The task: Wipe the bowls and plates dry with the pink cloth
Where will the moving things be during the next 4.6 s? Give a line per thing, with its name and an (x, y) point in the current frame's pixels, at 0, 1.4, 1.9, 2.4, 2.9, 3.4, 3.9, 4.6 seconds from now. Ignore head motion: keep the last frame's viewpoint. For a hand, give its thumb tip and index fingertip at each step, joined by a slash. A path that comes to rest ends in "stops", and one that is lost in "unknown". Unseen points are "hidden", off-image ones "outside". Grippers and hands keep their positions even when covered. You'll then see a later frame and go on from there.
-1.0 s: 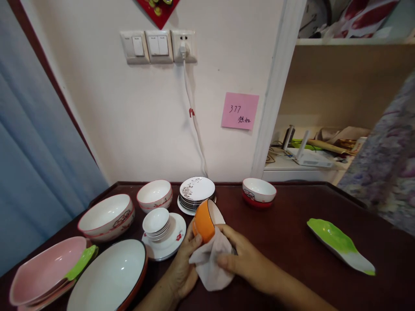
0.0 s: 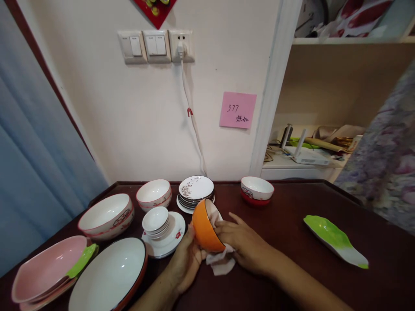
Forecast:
orange bowl with white inside: (207, 226) (206, 225) (207, 226) (207, 226) (207, 226) (207, 232) (207, 239) (220, 256)
pink cloth: (220, 255) (218, 231) (218, 234) (215, 247) (210, 259) (209, 269) (208, 219) (224, 245)
left hand: (193, 223)/(206, 215) (188, 222)/(210, 218) (188, 221)/(208, 217) (190, 222)/(205, 215) (190, 222)/(206, 221) (186, 223)/(206, 220) (188, 223)/(207, 217) (204, 245)/(217, 224)
right hand: (227, 248)/(211, 249) (226, 239)/(213, 240) (223, 244)/(212, 243) (221, 251)/(208, 249) (220, 257)/(203, 252) (221, 268)/(206, 264) (219, 251)/(207, 234) (219, 278)/(215, 278)

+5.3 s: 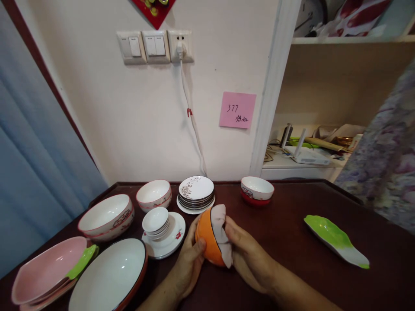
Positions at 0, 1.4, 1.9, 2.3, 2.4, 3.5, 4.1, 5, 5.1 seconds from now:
orange bowl with white inside: (211, 237) (229, 224) (217, 223) (232, 218) (231, 214) (219, 220) (215, 225) (218, 208) (207, 223)
pink cloth: (221, 232) (258, 227) (243, 216) (213, 222) (213, 220) (232, 254) (251, 217) (239, 222) (235, 233)
left hand: (203, 237)/(202, 213) (200, 235)/(211, 217) (205, 233)/(205, 213) (220, 244)/(217, 227) (222, 245)/(217, 226) (226, 254)/(230, 247) (224, 256)/(227, 251) (191, 223)/(191, 205) (189, 224)/(206, 212)
right hand: (225, 226)/(207, 218) (244, 223)/(228, 211) (241, 202)/(236, 207) (211, 265)/(195, 248) (214, 255)/(198, 238) (238, 213)/(216, 231) (255, 191)/(243, 195) (229, 230)/(231, 230) (223, 242)/(226, 237)

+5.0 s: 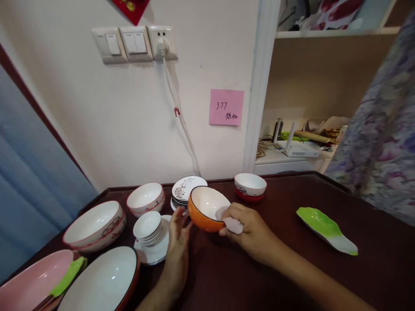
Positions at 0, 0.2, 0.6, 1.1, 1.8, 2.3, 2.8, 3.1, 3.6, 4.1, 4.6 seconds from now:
orange bowl with white inside: (209, 209) (198, 225) (207, 239) (211, 255) (207, 248) (203, 238) (201, 228) (204, 222) (201, 234) (240, 175) (248, 169)
pink cloth: (231, 222) (226, 234) (218, 223) (218, 244) (222, 234) (224, 227) (220, 248) (219, 220) (218, 226) (266, 188) (254, 175)
left hand: (182, 227)/(183, 208) (179, 228)/(198, 214) (189, 242)/(203, 221) (196, 257)/(207, 225) (201, 259)/(201, 219) (184, 231)/(206, 225) (190, 237)/(199, 217) (188, 231)/(210, 225) (183, 226)/(216, 232) (203, 238)/(214, 233) (205, 237)/(214, 232)
right hand: (220, 231)/(222, 231) (214, 245)/(218, 239) (223, 225)/(216, 201) (212, 253)/(209, 249) (213, 262)/(208, 259) (216, 280)/(210, 262) (206, 281)/(196, 251) (215, 252)/(207, 252) (214, 266)/(208, 262) (247, 196)/(240, 187) (252, 182)/(254, 179)

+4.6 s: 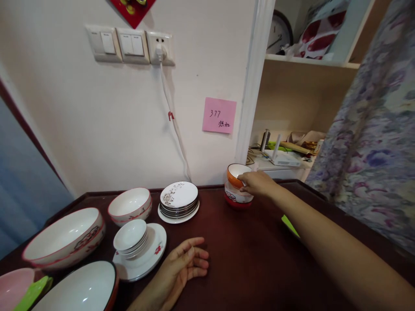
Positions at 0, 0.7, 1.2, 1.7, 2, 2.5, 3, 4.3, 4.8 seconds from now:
orange bowl with white inside: (239, 177) (236, 186) (235, 188) (241, 188) stops
pink cloth: (244, 183) (237, 197) (239, 194) (201, 205) (153, 212) (174, 227) (200, 246) (201, 260) (199, 237)
white bowl with red rim and flower pattern: (130, 204) (130, 204) (130, 204) (130, 204) (130, 204) (129, 207) (176, 229) (186, 237) (188, 236)
left hand: (194, 247)/(204, 241) (195, 248)/(203, 242) (196, 252)/(202, 245) (193, 250)/(200, 245) (191, 248)/(198, 244) (192, 249)/(197, 244) (155, 236)/(184, 226) (177, 246)/(187, 228) (178, 247)/(189, 228)
right hand: (242, 190)/(244, 187) (240, 202)/(239, 197) (237, 197)/(237, 194) (195, 211)/(197, 207) (161, 214)/(150, 215) (140, 212)/(138, 212) (189, 243)/(186, 248) (192, 276)/(180, 258) (195, 280)/(180, 249)

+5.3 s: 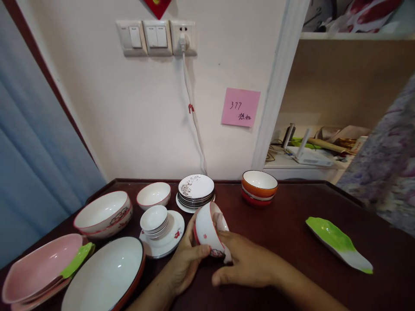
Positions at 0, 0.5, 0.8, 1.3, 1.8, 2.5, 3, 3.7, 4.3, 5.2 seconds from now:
pink cloth: (223, 235) (222, 250) (220, 236) (218, 234) (220, 240) (221, 239) (214, 236) (230, 256) (239, 219) hidden
white bowl with red rim and flower pattern: (209, 229) (209, 231) (208, 228) (207, 223) (207, 223) (208, 227) (208, 230) (213, 237) (219, 238) (211, 223)
left hand: (208, 247)/(199, 208) (195, 235)/(209, 224) (194, 228)/(209, 217) (190, 224)/(210, 221) (194, 228)/(209, 220) (188, 223)/(215, 224) (188, 223)/(212, 222) (188, 224)/(211, 220) (198, 237)/(208, 218) (209, 233)/(208, 222)
right hand: (212, 286)/(201, 242) (210, 271)/(207, 260) (218, 257)/(217, 257) (218, 257)/(206, 249) (214, 262)/(203, 253) (219, 261)/(208, 260) (220, 283)/(196, 245) (225, 294)/(220, 265) (223, 219)/(221, 214) (222, 221)/(219, 208)

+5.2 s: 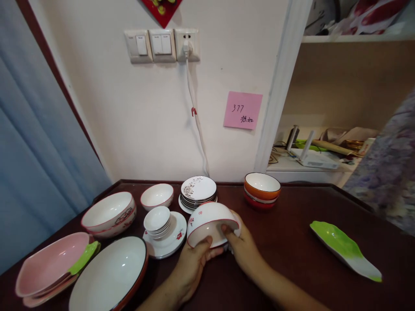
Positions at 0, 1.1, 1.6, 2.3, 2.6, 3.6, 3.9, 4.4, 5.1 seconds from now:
pink cloth: hidden (240, 215) (239, 211) (239, 212) (232, 234) (213, 217) (229, 227) (238, 212) (240, 242)
white bowl with red rim and flower pattern: (213, 225) (216, 229) (219, 227) (223, 235) (207, 225) (219, 251) (205, 229) (220, 235) (205, 222)
left hand: (211, 235)/(211, 223) (214, 238)/(212, 226) (217, 237)/(212, 222) (216, 236)/(216, 224) (207, 232)/(203, 217) (219, 243)/(218, 229) (205, 229)/(199, 217) (217, 244)/(206, 217) (206, 232)/(204, 218)
right hand: (224, 223)/(221, 210) (229, 223)/(226, 206) (230, 218)/(229, 202) (233, 217)/(229, 203) (222, 227)/(225, 207) (232, 214)/(213, 216) (230, 217)/(216, 210) (228, 219)/(228, 202) (228, 242)/(223, 232)

